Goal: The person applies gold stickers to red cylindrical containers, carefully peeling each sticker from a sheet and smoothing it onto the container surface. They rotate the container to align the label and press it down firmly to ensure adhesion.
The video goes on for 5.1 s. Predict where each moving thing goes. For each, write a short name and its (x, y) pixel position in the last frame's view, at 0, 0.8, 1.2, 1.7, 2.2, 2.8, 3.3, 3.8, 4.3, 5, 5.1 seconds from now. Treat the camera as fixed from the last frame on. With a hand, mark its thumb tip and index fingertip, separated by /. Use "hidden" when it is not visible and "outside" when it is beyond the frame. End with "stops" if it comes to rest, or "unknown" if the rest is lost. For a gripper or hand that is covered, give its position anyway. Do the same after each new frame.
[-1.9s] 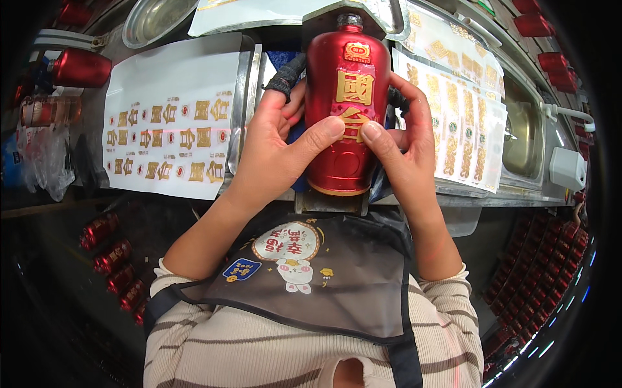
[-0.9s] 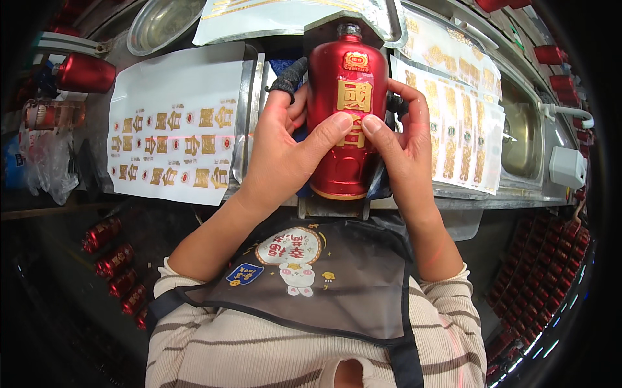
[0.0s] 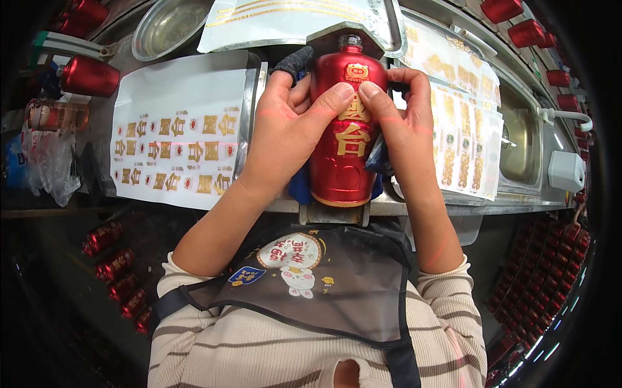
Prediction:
dark blue scraper card: (377, 157) (377, 172) (424, 123) (395, 83) (361, 179) (366, 196) (410, 139) (376, 185) (376, 187) (395, 149) (405, 134)
left hand: (347, 87)/(322, 72) (352, 107)/(315, 102) (356, 146)/(313, 125) (357, 151)/(316, 126) (312, 133)/(299, 108) (336, 138)/(315, 98) (349, 162)/(353, 129) (341, 134)/(336, 110) (336, 135)/(327, 112) (344, 127)/(319, 113) (341, 144)/(322, 125)
right hand: (363, 85)/(386, 74) (363, 109)/(388, 79) (433, 102)/(429, 93) (393, 78)/(406, 51) (360, 188)/(349, 183) (369, 188)/(380, 176) (419, 126)/(424, 119) (357, 141)/(383, 128) (355, 146)/(385, 130) (405, 123)/(402, 112) (405, 124)/(413, 97)

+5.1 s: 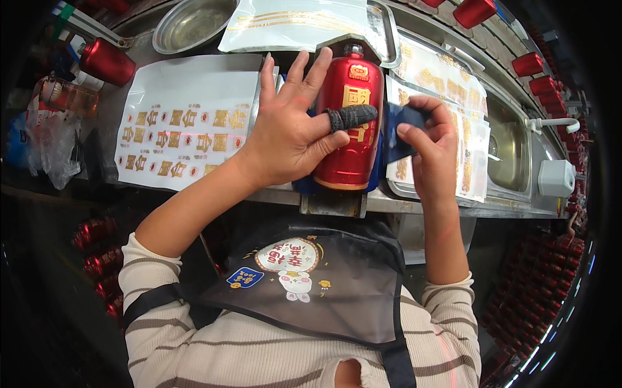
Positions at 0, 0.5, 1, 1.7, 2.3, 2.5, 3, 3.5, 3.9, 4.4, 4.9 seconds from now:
dark blue scraper card: (403, 132) (366, 168) (404, 139) (478, 201) (501, 186) (493, 178) (524, 183) (486, 196) (418, 215) (411, 207) (408, 206)
gold band sticker with green emblem: (467, 153) (467, 153) (467, 153) (468, 154) (487, 159) (479, 159) (506, 147) (426, 183) (354, 162) stops
left hand: (347, 138)/(328, 124) (310, 134)/(300, 102) (347, 113)/(327, 95) (281, 108)/(288, 98) (258, 115)/(268, 110) (248, 118)/(258, 114) (363, 101)/(372, 79) (388, 187)/(396, 144) (312, 155)/(302, 142) (316, 147)/(309, 137) (319, 146)/(310, 137)
right hand: (403, 123)/(410, 100) (362, 180)/(360, 165) (394, 129)/(402, 123) (476, 174)/(485, 173) (494, 165)/(499, 169) (487, 165)/(493, 165) (517, 158)/(522, 161) (462, 199)/(473, 195) (392, 167)/(397, 169) (389, 158)/(393, 163) (387, 157)/(391, 162)

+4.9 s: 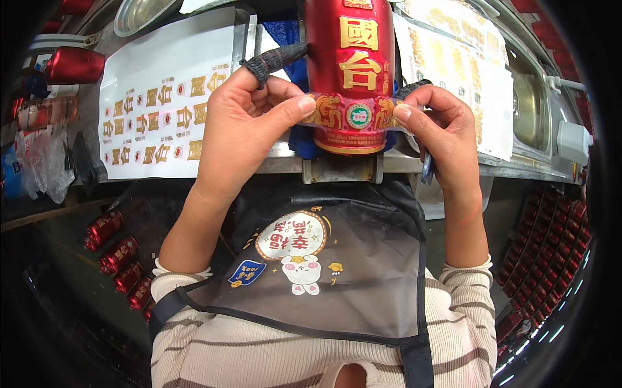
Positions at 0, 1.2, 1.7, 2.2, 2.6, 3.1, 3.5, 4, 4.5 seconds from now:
dark blue scraper card: (427, 167) (409, 168) (411, 163) (414, 168) (401, 184) (406, 185) (397, 184) stops
left hand: (311, 100)/(298, 89) (331, 104)/(304, 52) (340, 107)/(315, 56) (347, 111)/(314, 55) (340, 130)/(312, 59) (333, 122)/(311, 61) (342, 134)/(312, 61) (347, 130)/(316, 59) (347, 129)/(315, 58)
right hand: (398, 107)/(403, 113) (386, 104)/(393, 78) (385, 103)/(393, 74) (391, 107)/(393, 78) (379, 126)/(396, 79) (392, 124)/(398, 89) (382, 123)/(396, 88) stops

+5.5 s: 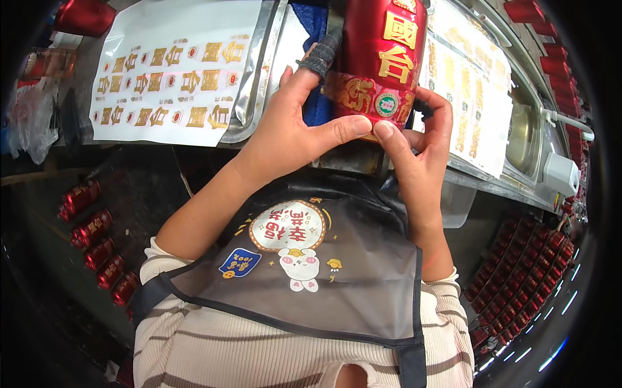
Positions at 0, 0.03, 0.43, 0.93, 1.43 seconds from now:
dark blue scraper card: (389, 182) (388, 182) (410, 179) (397, 185) (396, 183)
gold band sticker with green emblem: (387, 104) (387, 104) (385, 104) (376, 103) (371, 103)
left hand: (364, 126)/(343, 56) (363, 126)/(343, 56) (354, 104)/(334, 40) (360, 116)/(340, 50) (368, 119)/(344, 51)
right hand: (378, 122)/(411, 90) (379, 121)/(412, 89) (414, 116)/(413, 88) (394, 119)/(410, 89) (389, 119)/(407, 89)

